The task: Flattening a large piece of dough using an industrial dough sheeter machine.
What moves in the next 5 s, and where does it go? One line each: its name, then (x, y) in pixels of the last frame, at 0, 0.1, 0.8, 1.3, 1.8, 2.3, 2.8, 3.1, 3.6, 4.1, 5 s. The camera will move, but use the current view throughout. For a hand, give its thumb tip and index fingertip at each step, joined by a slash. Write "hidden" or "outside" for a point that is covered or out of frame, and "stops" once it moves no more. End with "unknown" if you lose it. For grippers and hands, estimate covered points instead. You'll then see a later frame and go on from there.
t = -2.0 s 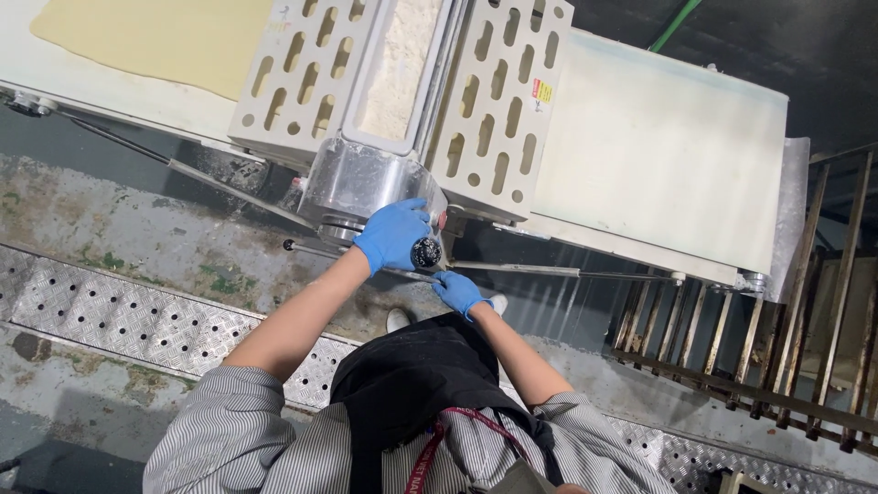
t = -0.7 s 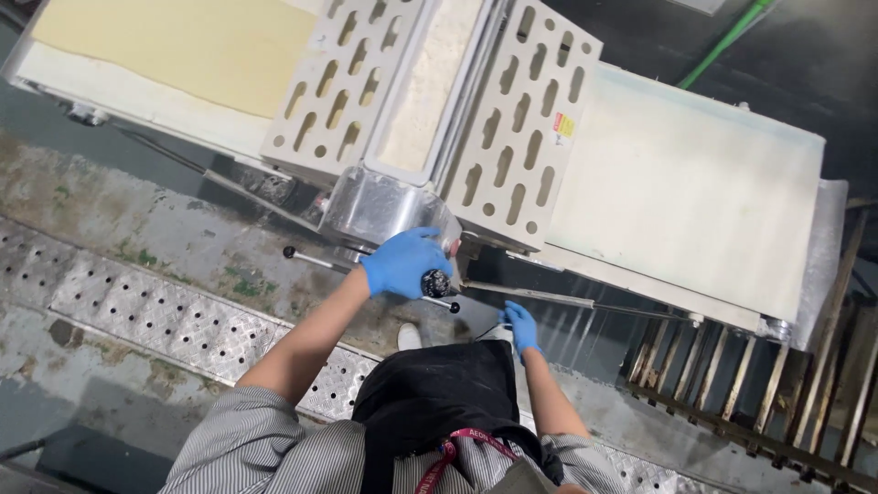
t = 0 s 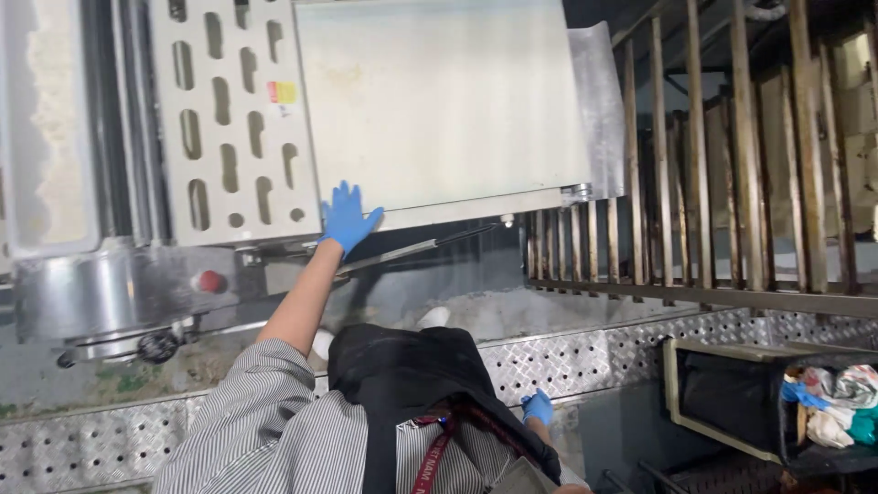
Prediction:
pale yellow dough sheet: outside outside outside outside (386, 122) (400, 97) (405, 107) (425, 111) (436, 112) (491, 100) (509, 106)
metal control bar with small black ball ends: (130, 346) (130, 346) (130, 346) (130, 346) (130, 346) (188, 338) (179, 336) hidden hidden hidden hidden
left hand: (384, 210)/(364, 184) (399, 211)/(375, 181) (472, 183)/(467, 152) (411, 141)/(391, 121) (338, 243)/(315, 246) (250, 300)/(254, 307) (247, 293)/(247, 298) (282, 280)/(280, 283) (312, 149)/(320, 142) (514, 138)/(508, 137) (554, 35)/(557, 25)
right hand: (543, 390)/(540, 393) (554, 373)/(553, 374) (536, 151)/(563, 131) (479, 102)/(484, 81) (475, 106)/(487, 100) (426, 75)/(417, 84) (423, 126)/(427, 98) (462, 125)/(475, 89) (478, 119)/(490, 86) (556, 119)/(535, 119) (563, 107)/(568, 115)

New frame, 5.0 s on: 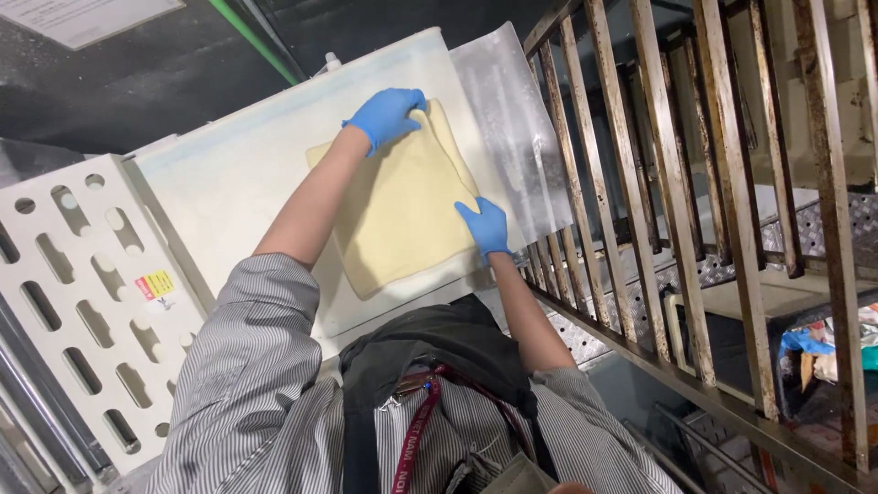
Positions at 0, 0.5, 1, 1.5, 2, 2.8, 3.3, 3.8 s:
pale yellow dough sheet: (401, 199) (403, 202) (399, 215) (254, 193) (303, 222) (285, 231) (294, 230) (294, 230)
left hand: (419, 127)/(420, 111) (429, 140)/(457, 110) (392, 154)/(402, 141) (168, 255)/(176, 242) (239, 256)/(220, 256) (255, 336)/(233, 319) outside outside
right hand: (454, 203)/(467, 198) (460, 199)/(474, 189) (441, 222)/(442, 197) (338, 247)/(311, 236) (346, 213)/(362, 205) (253, 236)/(247, 188) outside outside

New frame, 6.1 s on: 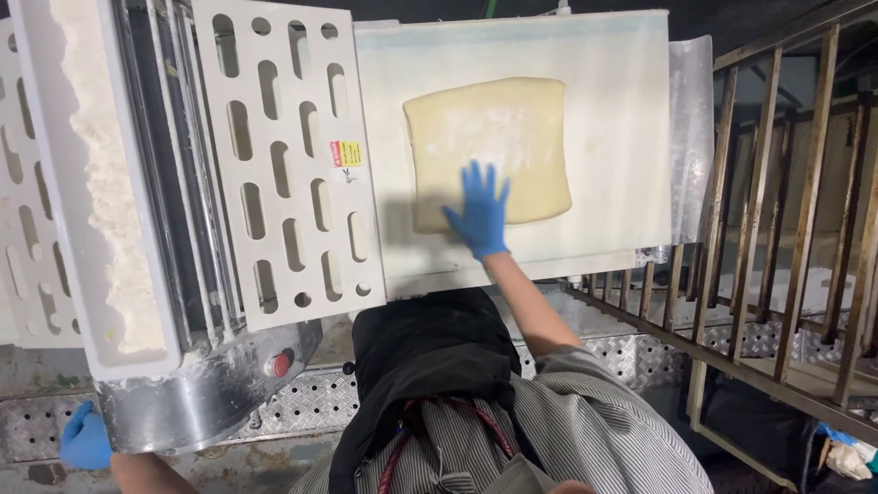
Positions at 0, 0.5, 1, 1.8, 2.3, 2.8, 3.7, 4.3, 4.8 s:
thickness lever with large black knob: hidden hidden hidden (132, 391) (118, 410) (113, 416) (116, 421) (124, 472) (112, 481)
metal control bar with small black ball ends: hidden hidden hidden (257, 403) (232, 440) (232, 440) (210, 446) (240, 429) (243, 425)
right hand: (444, 201)/(466, 163) (433, 138)/(455, 94) (424, 216)/(447, 180) (393, 275)/(398, 265) (402, 277)/(404, 266) (392, 292)/(404, 276) (321, 393)/(332, 390) (331, 401)/(331, 361) (334, 393)/(334, 356)

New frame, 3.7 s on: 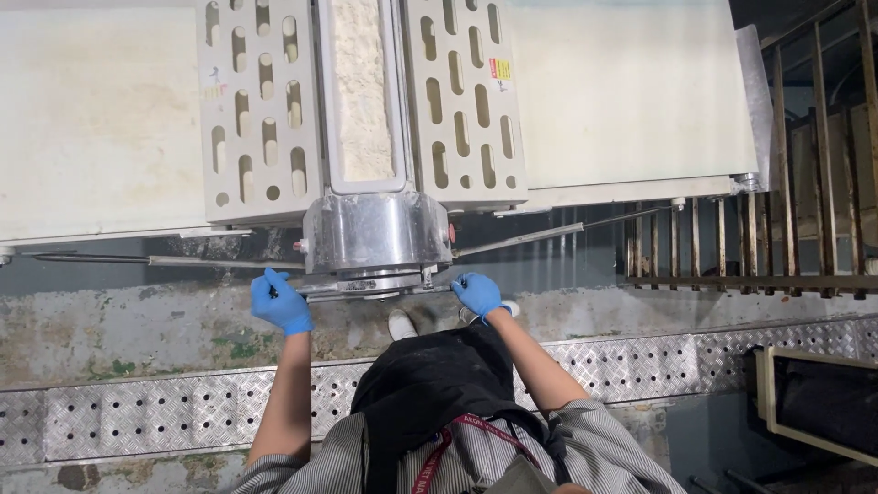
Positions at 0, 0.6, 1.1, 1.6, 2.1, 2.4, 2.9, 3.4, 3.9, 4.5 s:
thickness lever with large black knob: (273, 291) (315, 296) (314, 291) (318, 298) (369, 292) (366, 295) (356, 300) (363, 299) (375, 293) (381, 310)
metal control bar with small black ball ends: (380, 291) (393, 294) (395, 292) (403, 293) (426, 285) (432, 281) (451, 269) (444, 275) (433, 277) (440, 279)
left hand: (268, 269)/(284, 276) (300, 276)/(320, 286) (370, 262)/(384, 248) (379, 269)/(389, 249) (427, 275)/(444, 251) (429, 281)/(448, 256) (424, 284)/(452, 259) (427, 279)/(450, 258) (428, 280)/(444, 260) (439, 306)/(442, 262)
right hand: (452, 283)/(458, 287) (447, 311)/(449, 270) (447, 306)/(447, 271) (451, 307)/(449, 271) (465, 292)/(470, 287) (464, 292)/(465, 281) (461, 293)/(469, 283) (467, 290)/(466, 281) (466, 301)/(461, 280) (556, 339)/(554, 335)

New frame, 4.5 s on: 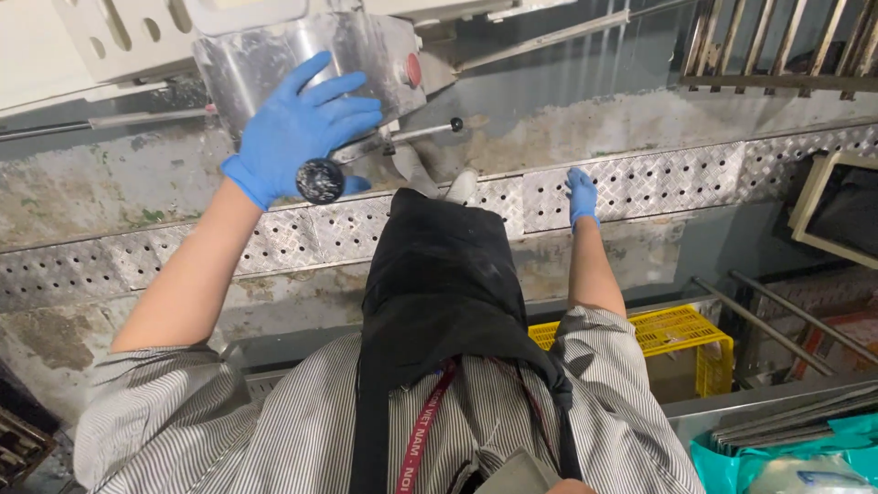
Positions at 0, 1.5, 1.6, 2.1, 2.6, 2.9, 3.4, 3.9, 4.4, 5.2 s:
thickness lever with large black knob: (320, 180) (323, 161) (324, 158) (335, 146) (350, 147) (353, 142) (350, 144) (349, 145) (350, 141) (357, 141)
metal control bar with small black ball ends: (377, 141) (330, 162) (319, 159) (313, 159) (313, 173) (314, 171) (315, 170) (312, 173) (312, 176) (308, 163)
left hand: (378, 183)/(378, 112) (370, 177)/(371, 116) (366, 181)/(367, 118) (370, 139)/(366, 110) (383, 149)/(395, 108) (381, 143)/(389, 115) stops
right hand: (570, 170)/(570, 164) (450, 149)/(442, 107) (447, 145)/(442, 103) (437, 128)/(448, 117) (437, 121)/(445, 110) (438, 117)/(439, 110) (435, 120)/(438, 110) (438, 125)/(435, 112) (436, 128)/(436, 112) (434, 140)/(433, 102)

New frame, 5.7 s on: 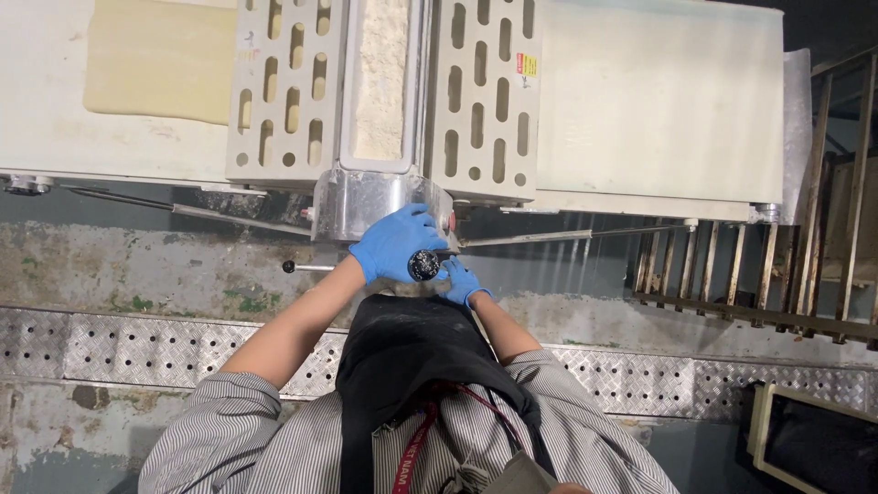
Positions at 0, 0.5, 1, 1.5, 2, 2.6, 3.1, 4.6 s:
thickness lever with large black knob: (424, 265) (421, 262) (420, 263) (418, 261) (418, 263) (434, 262) (445, 253) (452, 250)
left hand: (432, 272)/(441, 248) (427, 268)/(440, 248) (437, 270)/(437, 254) (429, 263)/(438, 249) (436, 267)/(440, 250) (445, 255)/(432, 247) (435, 256)/(432, 235) (308, 141)/(391, 118)
right hand: (431, 293)/(442, 258) (434, 294)/(445, 256) (435, 292)/(442, 258) (436, 291)/(442, 257) (439, 293)/(443, 259) (449, 279)/(456, 272) stops

